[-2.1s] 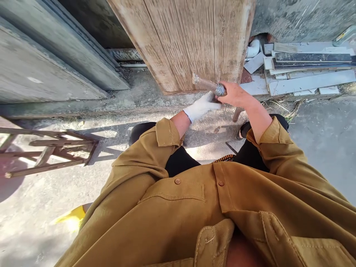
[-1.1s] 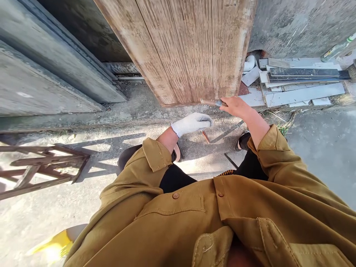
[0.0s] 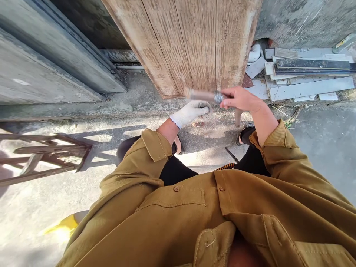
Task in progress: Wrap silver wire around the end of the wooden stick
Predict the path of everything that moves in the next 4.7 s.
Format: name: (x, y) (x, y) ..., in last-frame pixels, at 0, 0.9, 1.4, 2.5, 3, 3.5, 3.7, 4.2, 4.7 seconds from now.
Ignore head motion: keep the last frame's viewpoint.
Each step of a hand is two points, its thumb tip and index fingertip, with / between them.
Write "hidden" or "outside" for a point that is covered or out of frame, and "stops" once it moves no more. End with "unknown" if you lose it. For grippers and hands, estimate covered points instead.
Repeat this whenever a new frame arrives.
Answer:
thick crooked wooden stick with silver wire wrap: (220, 98) (221, 95) (218, 90) (241, 114) (236, 129) (222, 104) (220, 100) (211, 104) (224, 88)
thin reddish wooden stick with silver wire wrap: (197, 124) (206, 120) (216, 111) (220, 121) (208, 130) (208, 131) (208, 135) (207, 118) (206, 119)
left hand: (210, 112)/(209, 114) (206, 109)/(207, 110) (206, 113)/(211, 109) (203, 112)/(195, 113) (199, 110)/(202, 107) (202, 106)/(203, 105) (207, 106)/(203, 107) (201, 90)/(202, 99) (212, 105)/(215, 108)
right hand: (219, 108)/(218, 106) (218, 104)/(221, 102) (212, 91)/(212, 93) (241, 118)/(241, 117) (239, 131)/(241, 132) (226, 106)/(213, 107) (221, 102)/(207, 102) (212, 106)/(202, 107) (221, 89)/(211, 89)

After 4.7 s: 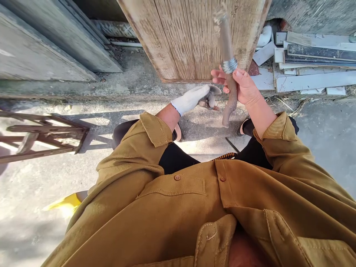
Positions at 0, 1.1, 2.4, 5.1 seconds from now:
thick crooked wooden stick with silver wire wrap: (230, 71) (219, 63) (239, 73) (230, 108)
thin reddish wooden stick with silver wire wrap: (209, 105) (230, 110) (224, 109) hidden
left hand: (216, 91)/(218, 95) (216, 106)/(214, 98) (205, 105)/(202, 104) unknown
right hand: (228, 71)/(216, 72) (220, 63)/(215, 68) (240, 62)/(239, 67) (231, 119)/(226, 112)

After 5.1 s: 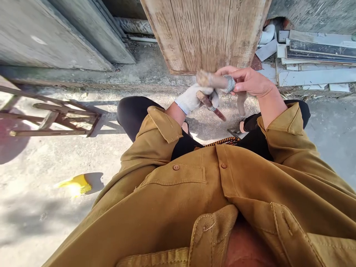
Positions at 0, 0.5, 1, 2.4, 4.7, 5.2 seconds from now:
thick crooked wooden stick with silver wire wrap: (229, 85) (230, 65) (224, 65) (229, 64) (224, 118) (226, 79)
thin reddish wooden stick with silver wire wrap: hidden hidden hidden (204, 93) (206, 137) (215, 132)
right hand: (230, 93)/(226, 92) (232, 67)/(222, 68) (219, 64)/(215, 68) (228, 59)/(221, 68) (218, 111)/(227, 109) (227, 85)/(229, 84)

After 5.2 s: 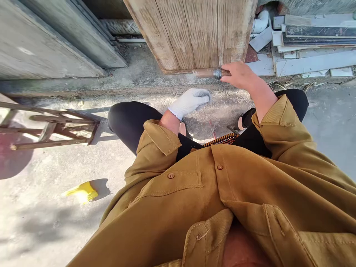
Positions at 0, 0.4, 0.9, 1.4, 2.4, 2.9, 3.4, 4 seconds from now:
thick crooked wooden stick with silver wire wrap: (220, 73) (222, 73) (224, 73) (224, 102) (223, 79) (223, 69) (223, 94) (226, 102)
thin reddish wooden stick with silver wire wrap: (213, 130) (217, 129) (210, 135) (211, 132) (220, 131) (220, 127) (219, 129) (222, 127)
left hand: (209, 101)/(210, 105) (206, 99)/(208, 102) (214, 98)/(209, 103) (203, 93)/(201, 96) (209, 99)/(207, 100) (211, 99)/(212, 100) (208, 95)/(206, 96) (209, 98)/(209, 101)

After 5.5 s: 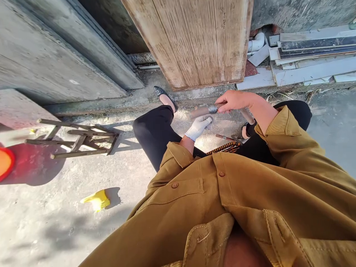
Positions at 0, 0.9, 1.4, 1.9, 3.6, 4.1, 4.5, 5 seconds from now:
thick crooked wooden stick with silver wire wrap: (217, 108) (218, 126) (219, 96) (225, 126) (215, 93) (212, 93) (205, 106) (230, 74)
thin reddish wooden stick with silver wire wrap: (226, 137) (225, 136) hidden hidden (212, 113) (219, 117) (218, 110) (217, 101)
left hand: (219, 120)/(215, 125) (216, 120)/(212, 122) (218, 118)/(215, 123) (216, 118)/(213, 122) (213, 120)/(214, 108) (220, 125)/(222, 113) unknown
right hand: (218, 115)/(222, 114) (222, 128)/(226, 127) (219, 101)/(221, 100) (229, 125)/(230, 125) (210, 97)/(214, 97) (205, 96)/(211, 96) (201, 108)/(207, 109) (224, 76)/(221, 80)

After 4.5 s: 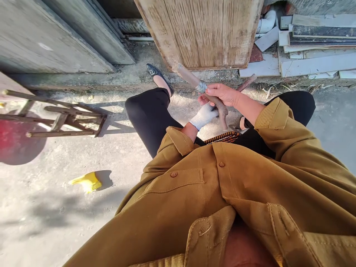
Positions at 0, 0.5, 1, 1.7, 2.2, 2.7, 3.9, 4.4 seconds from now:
thick crooked wooden stick with silver wire wrap: (205, 90) (239, 55) (231, 57) (211, 89) (224, 74) (222, 85) (218, 84) (218, 83)
thin reddish wooden stick with silver wire wrap: (218, 97) (219, 87) (209, 74) (199, 79) (198, 80) (189, 81) (178, 94) (177, 92)
right hand: (202, 93)/(207, 95) (232, 56)/(226, 61) (218, 70)/(226, 65) (210, 96)/(210, 91) (208, 85)/(218, 81) (219, 100)/(219, 90) (210, 98)/(214, 89) (210, 95)/(215, 87)

